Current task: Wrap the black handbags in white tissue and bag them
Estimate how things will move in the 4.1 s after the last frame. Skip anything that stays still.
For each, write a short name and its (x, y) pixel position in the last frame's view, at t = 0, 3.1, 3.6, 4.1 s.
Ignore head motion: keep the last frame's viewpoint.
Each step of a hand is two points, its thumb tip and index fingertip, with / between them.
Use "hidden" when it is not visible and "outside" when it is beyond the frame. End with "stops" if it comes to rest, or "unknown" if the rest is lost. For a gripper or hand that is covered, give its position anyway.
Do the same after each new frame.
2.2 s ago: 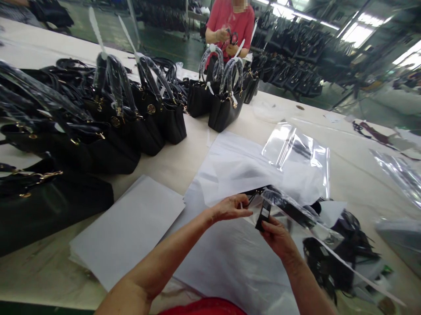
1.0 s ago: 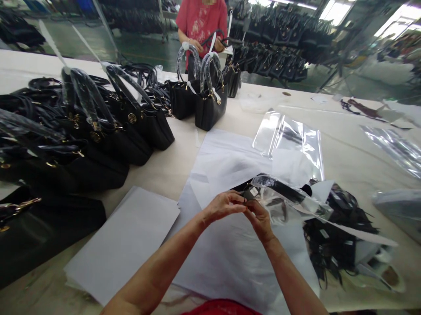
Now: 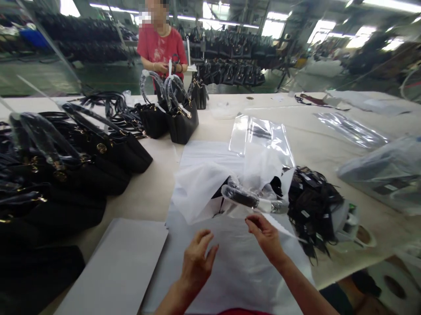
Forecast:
white paper sheet: (118, 267) (120, 279) (101, 281) (231, 198)
left hand: (213, 242)/(214, 234) outside unknown
right hand: (246, 219)/(249, 219) (150, 283)/(141, 276) (121, 297)/(128, 295) (252, 244)/(232, 227)

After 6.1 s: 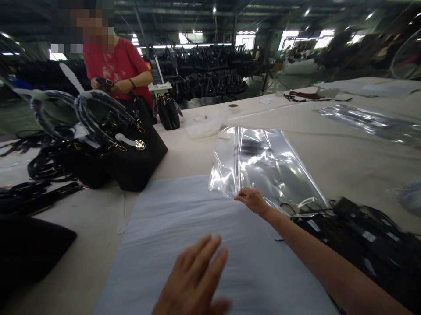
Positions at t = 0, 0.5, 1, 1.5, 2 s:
clear plastic bag: (260, 166) (248, 179) (234, 195) (225, 208) (210, 207)
left hand: (222, 305)/(233, 261) (203, 216)/(209, 225) (175, 225)/(174, 233) (172, 232)/(170, 240) (155, 227)/(157, 226)
right hand: (236, 197)/(239, 200) (220, 226)/(228, 226) (259, 233)/(254, 228) (267, 242)/(271, 239) (251, 230)/(266, 240)

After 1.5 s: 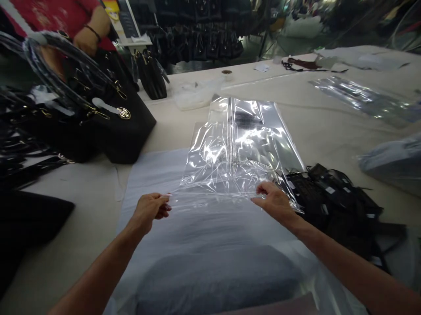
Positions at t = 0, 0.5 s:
clear plastic bag: (220, 166) (207, 165)
left hand: (171, 195)/(169, 201) (154, 191)/(156, 190)
right hand: (254, 197)/(257, 195) (241, 188)/(253, 195)

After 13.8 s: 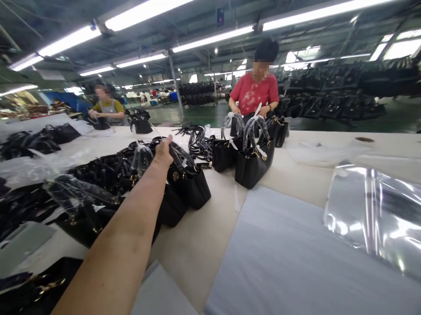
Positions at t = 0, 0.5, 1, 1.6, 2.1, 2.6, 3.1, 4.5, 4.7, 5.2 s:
black handbag with gold emblem: hidden (223, 194) outside outside outside stops
stack of white paper sheets: (161, 296) (161, 296) (161, 296) (161, 296) (161, 296) (161, 296) (161, 296) outside outside outside
white tissue sheet: (303, 262) (303, 262) (303, 262) (303, 262) (303, 262) (303, 262) (303, 262) outside outside outside
right hand: (252, 309)/(244, 287) outside outside outside unknown

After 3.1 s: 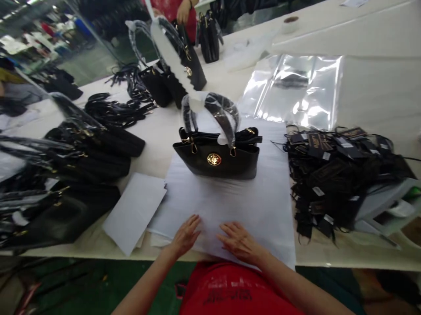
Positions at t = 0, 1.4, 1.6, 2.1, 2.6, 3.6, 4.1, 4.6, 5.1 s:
black handbag with gold emblem: (217, 157) (217, 157) (217, 157) (217, 157) (217, 157) (217, 157) (217, 157) (203, 137) (212, 126)
stack of white paper sheets: (135, 210) (120, 216) (117, 213) (108, 211) (91, 175) stops
white tissue sheet: (230, 201) (220, 202) (216, 201) (209, 201) (198, 201) (190, 158) (189, 153) (187, 151) (185, 138)
left hand: (196, 232)/(200, 221) (161, 204)/(155, 192) (159, 198)/(157, 186) (158, 195)/(163, 183) (163, 217)/(163, 195) (217, 214)/(215, 195) (206, 148)/(205, 137) (201, 142)/(205, 149) (204, 123)/(205, 129)
right hand: (224, 245)/(216, 238) (217, 231)/(204, 231) (218, 236)/(204, 233) (220, 238)/(205, 232) (216, 239)/(204, 228) (216, 142)/(216, 146) (212, 147)/(211, 148) (197, 97)/(205, 100) (203, 109)/(212, 93)

